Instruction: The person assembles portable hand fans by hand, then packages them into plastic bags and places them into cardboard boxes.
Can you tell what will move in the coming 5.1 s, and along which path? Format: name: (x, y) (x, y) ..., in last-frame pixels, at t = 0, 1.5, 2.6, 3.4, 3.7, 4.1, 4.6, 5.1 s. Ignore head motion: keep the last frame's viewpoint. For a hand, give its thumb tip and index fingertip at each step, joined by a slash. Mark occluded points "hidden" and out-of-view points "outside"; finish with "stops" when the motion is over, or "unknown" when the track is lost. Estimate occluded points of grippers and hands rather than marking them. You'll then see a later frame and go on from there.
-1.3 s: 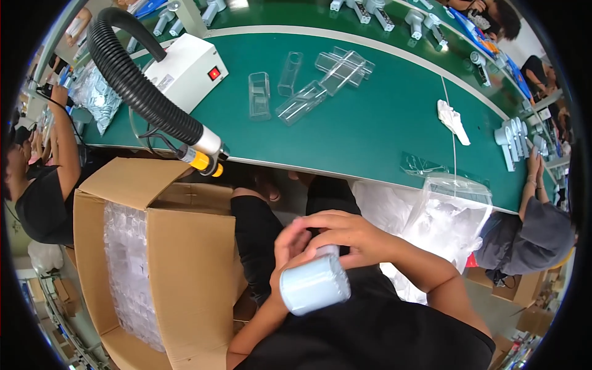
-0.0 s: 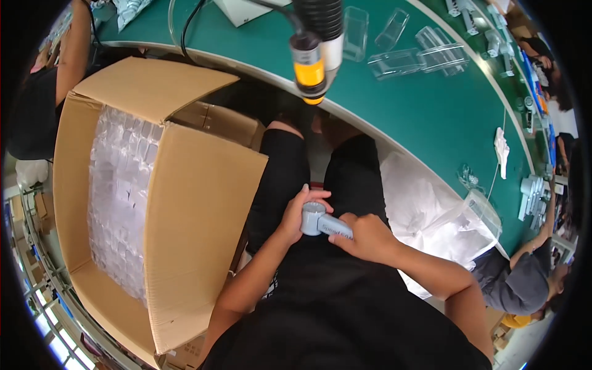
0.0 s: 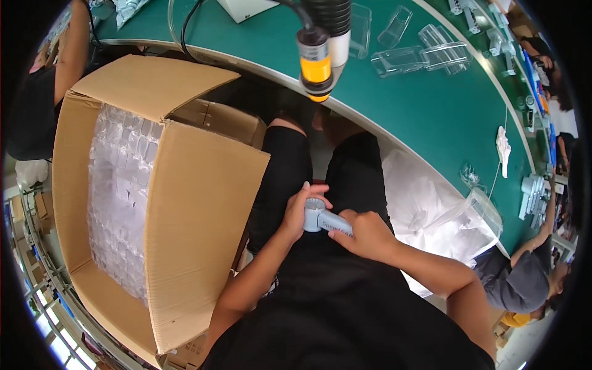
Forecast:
light blue hand fan: (325, 219) (482, 17) stops
light blue hand fan: hidden outside (343, 96) (333, 212) (365, 234) (339, 228) (303, 220) (517, 150)
clear plastic cover: (398, 61) (403, 73) (293, 189) (374, 211) (391, 227) (358, 231) hidden hidden
left hand: (305, 183)/(327, 188) (387, 92)/(404, 79) (283, 191)/(284, 160) (283, 193)/(316, 144) (306, 230)/(330, 163) (318, 185)/(344, 198) (279, 182)/(313, 189) (380, 146)/(389, 103)
right hand: (335, 233)/(346, 223) outside (327, 107)/(319, 90) (374, 219)/(391, 192) (399, 221)/(414, 209) (361, 243)/(365, 235) (315, 232)/(327, 222) (505, 177)/(494, 156)

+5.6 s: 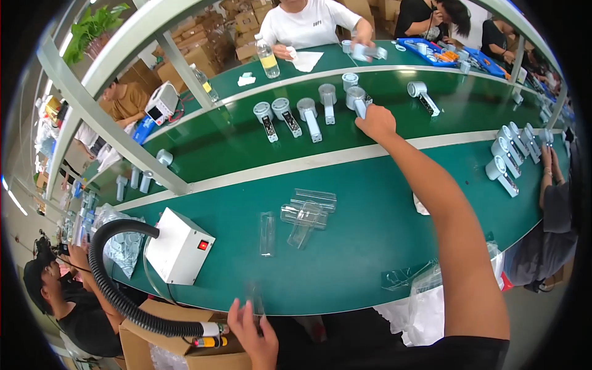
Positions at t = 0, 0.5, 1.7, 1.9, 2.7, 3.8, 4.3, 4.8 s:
light blue hand fan: (358, 102) (333, 124) stops
light blue hand fan: (352, 83) (349, 86) (300, 284) (255, 320) (265, 343) outside (319, 366) (319, 368)
clear plastic cover: (253, 299) (246, 318) (256, 348) (260, 361) (280, 364) outside hidden hidden
left hand: (263, 318)/(247, 303) (244, 334)/(233, 316) (246, 342)/(248, 326) (256, 357)/(250, 340) (296, 364)/(281, 348) outside/(265, 346) (295, 343)/(324, 337) (286, 350)/(318, 343)
right hand: (362, 123)/(371, 121) (350, 98)/(356, 90) (315, 289)/(313, 283) (261, 324)/(262, 314) (273, 359)/(265, 341) outside/(324, 362) (333, 369)/(340, 357) (337, 367)/(340, 357)

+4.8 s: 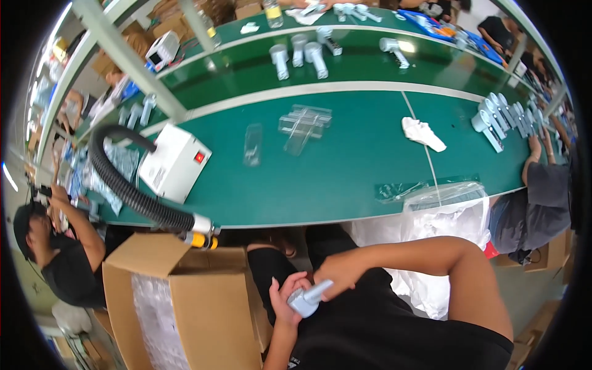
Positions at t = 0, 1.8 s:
left hand: (272, 280)/(306, 273) (180, 346)/(163, 333)

